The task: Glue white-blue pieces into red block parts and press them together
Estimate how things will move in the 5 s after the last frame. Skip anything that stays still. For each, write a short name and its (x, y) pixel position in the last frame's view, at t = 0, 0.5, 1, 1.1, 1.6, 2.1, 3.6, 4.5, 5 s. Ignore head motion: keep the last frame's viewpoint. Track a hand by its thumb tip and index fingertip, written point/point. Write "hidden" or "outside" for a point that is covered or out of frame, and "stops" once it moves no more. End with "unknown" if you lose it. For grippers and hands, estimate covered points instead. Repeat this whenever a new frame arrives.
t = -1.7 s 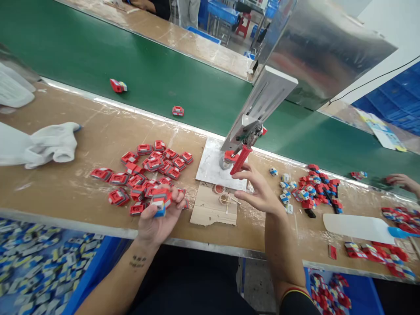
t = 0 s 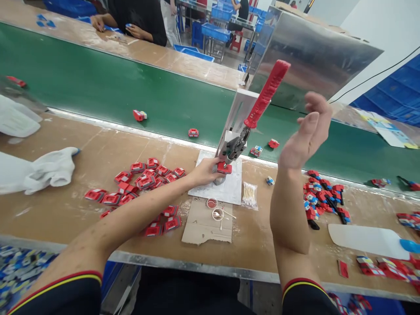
red-handled press lever: (268, 93) (241, 193) (240, 199) (240, 198) (232, 200) (229, 170) (227, 173) stops
red block part: (193, 133) (193, 133) (193, 133) (193, 133) (193, 133) (193, 133) (245, 239) (186, 198) (188, 197)
cotton swab: hidden hidden hidden hidden hidden hidden (228, 213) (223, 214) (217, 210)
left hand: (223, 175)/(226, 165) (224, 177)/(226, 168) (224, 176)/(227, 168) (223, 176)/(227, 167) (222, 174)/(227, 168) (221, 175)/(227, 167) (175, 223)/(181, 221) (191, 190)/(192, 186) (201, 211)/(201, 188)
right hand: (307, 118)/(304, 96) (275, 198)/(221, 183) (249, 202)/(236, 199) (253, 203)/(238, 200) (237, 203)/(233, 199) (206, 201)/(215, 204) (250, 235)/(256, 218) (224, 218)/(219, 221) (218, 213)/(215, 217)

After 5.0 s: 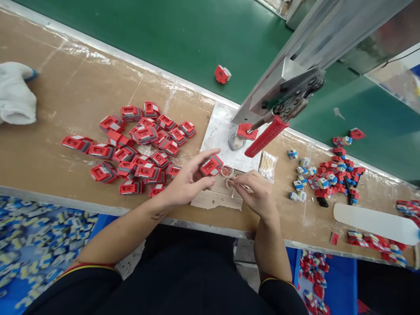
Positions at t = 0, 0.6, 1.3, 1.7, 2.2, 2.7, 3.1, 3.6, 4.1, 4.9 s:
red block part: (211, 165) (217, 185) (215, 185) (216, 184) (218, 180) (219, 183) (220, 182) (220, 182) (212, 179) (227, 184)
white-blue piece: hidden hidden hidden hidden hidden hidden hidden hidden (294, 197) (245, 197)
cotton swab: (231, 179) (236, 189) (234, 186) (248, 191) (244, 185) (228, 187) (230, 192) (233, 189) (240, 184) (240, 184)
left hand: (217, 180)/(218, 153) (226, 195)/(224, 184) (222, 192)/(222, 184) (221, 188)/(222, 182) (227, 191)/(228, 177) (229, 195)/(230, 180) (228, 195)/(231, 181) (224, 189)/(226, 177) (215, 184)/(216, 170) (226, 191)/(228, 175)
right hand: (234, 183)/(230, 187) (247, 188)/(251, 192) (241, 185)/(244, 190) (254, 191)/(261, 199) (249, 184)/(252, 191) (234, 189)/(242, 194) (235, 191)/(241, 199) (237, 193)/(237, 196) (293, 198)/(294, 193) (236, 201)/(247, 190)

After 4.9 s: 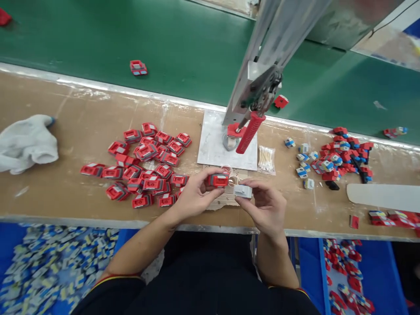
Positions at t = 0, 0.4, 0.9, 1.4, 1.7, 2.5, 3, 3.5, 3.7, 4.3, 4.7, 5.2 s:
red-handled press lever: (250, 133) (250, 133) (250, 133) (250, 133) (249, 134) outside outside outside outside hidden hidden (316, 159)
red block with white-blue insert: (235, 131) (235, 131) (235, 131) (235, 131) (235, 131) (235, 131) (284, 111) (325, 119) stops
red block part: (218, 180) (217, 178) (214, 179) (212, 200) (211, 170) (213, 146) (225, 146) (222, 120) (226, 121) (236, 128) stops
white-blue piece: (243, 191) (229, 188) (225, 192) (216, 215) (212, 181) (218, 156) (224, 159) (224, 129) (228, 131) hidden hidden hidden
left hand: (225, 189)/(226, 173) (220, 185)/(224, 173) (227, 205)/(220, 180) (215, 221)/(209, 188) (206, 188)/(219, 166) (215, 163)/(234, 148) (220, 167)/(228, 141) (230, 138)/(219, 117) (236, 135)/(221, 122) (239, 139)/(239, 121) (240, 140)/(238, 127) (241, 140)/(239, 127)
right hand: (235, 196)/(242, 184) (224, 190)/(232, 185) (225, 201)/(230, 201) (246, 205)/(242, 172) (249, 173)/(237, 158) (353, 57)/(328, 52) (270, 115)/(271, 113) (323, 34)/(319, 29) unknown

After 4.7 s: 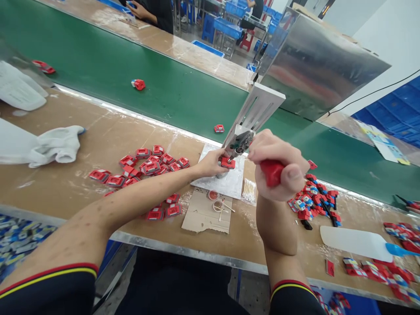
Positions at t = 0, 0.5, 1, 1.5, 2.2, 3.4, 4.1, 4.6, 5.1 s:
red-handled press lever: (270, 170) (255, 183) (241, 169) (234, 165) stops
red block part: (219, 129) (219, 129) (219, 129) (226, 165) (238, 223) (195, 195) stops
cotton swab: (227, 207) (227, 207) (227, 207) (227, 207) (227, 207) (217, 206) (211, 207) (212, 208) (218, 205)
left hand: (229, 170)/(229, 161) (229, 171)/(229, 161) (227, 170)/(228, 162) (217, 171)/(221, 156) (214, 236)/(221, 211) (208, 209)/(204, 192) (209, 218)/(206, 201) stops
right hand: (288, 166)/(248, 169) (257, 182)/(236, 184) (221, 187)/(222, 191) (257, 140)/(253, 139) (231, 228)/(232, 213) (218, 206)/(214, 209) (216, 204)/(217, 203) (215, 205)/(214, 204) (221, 206)/(219, 202)

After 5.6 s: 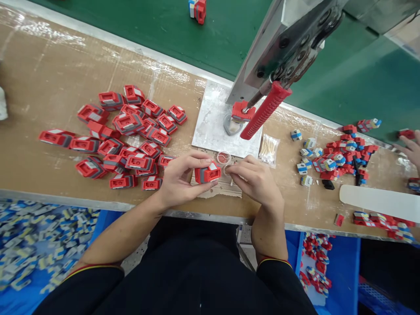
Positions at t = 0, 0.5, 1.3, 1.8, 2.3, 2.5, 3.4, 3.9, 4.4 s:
red block part: (207, 174) (211, 177) (210, 178) (210, 178) (207, 172) (206, 168) (226, 192) (222, 196) (215, 197)
white-blue piece: hidden hidden hidden hidden hidden hidden (255, 207) (241, 209) (223, 206)
cotton swab: (229, 171) (230, 178) (230, 176) (229, 182) (229, 172) (240, 171) stops
left hand: (218, 184)/(213, 168) (221, 190)/(217, 169) (221, 188)/(217, 170) (220, 189)/(216, 172) (216, 184)/(206, 169) (213, 177)/(204, 161) (229, 205)/(235, 182) (225, 215)/(231, 187) (224, 213)/(230, 196)
right hand: (231, 172)/(225, 176) (238, 180)/(237, 182) (238, 178)/(234, 180) (236, 181)/(232, 185) (234, 182)/(229, 175) (290, 176)/(291, 165) (259, 211)/(257, 194) (236, 213)/(242, 204) (226, 217)/(221, 228)

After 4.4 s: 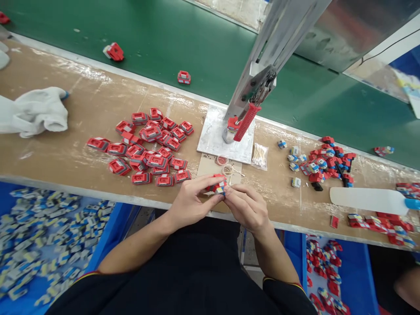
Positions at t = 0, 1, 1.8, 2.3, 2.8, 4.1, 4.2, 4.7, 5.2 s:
red-handled press lever: (246, 123) (246, 124) outside outside outside (268, 126) (266, 127) (266, 132) (262, 132)
red block part: (234, 124) (234, 124) (249, 126) hidden hidden (309, 89) stops
red block part: (216, 184) (157, 177) (159, 167) (167, 152) (224, 122) (236, 124) stops
white-blue piece: (222, 189) (170, 182) (174, 172) (175, 161) hidden hidden hidden hidden hidden
red block part: (184, 78) (184, 78) (184, 78) (184, 78) hidden (285, 161) (284, 162) (230, 170) (274, 150)
left hand: (223, 196)/(228, 183) (163, 177)/(167, 171) (181, 176)/(164, 154) (177, 162)/(172, 150) (226, 133)/(222, 119) (235, 132)/(239, 121) (234, 132)/(239, 121) (232, 132)/(237, 124) (233, 132)/(237, 124)
right hand: (225, 201)/(220, 197) (243, 152)/(235, 144) (241, 128)/(246, 125) (257, 83)/(261, 81) unknown

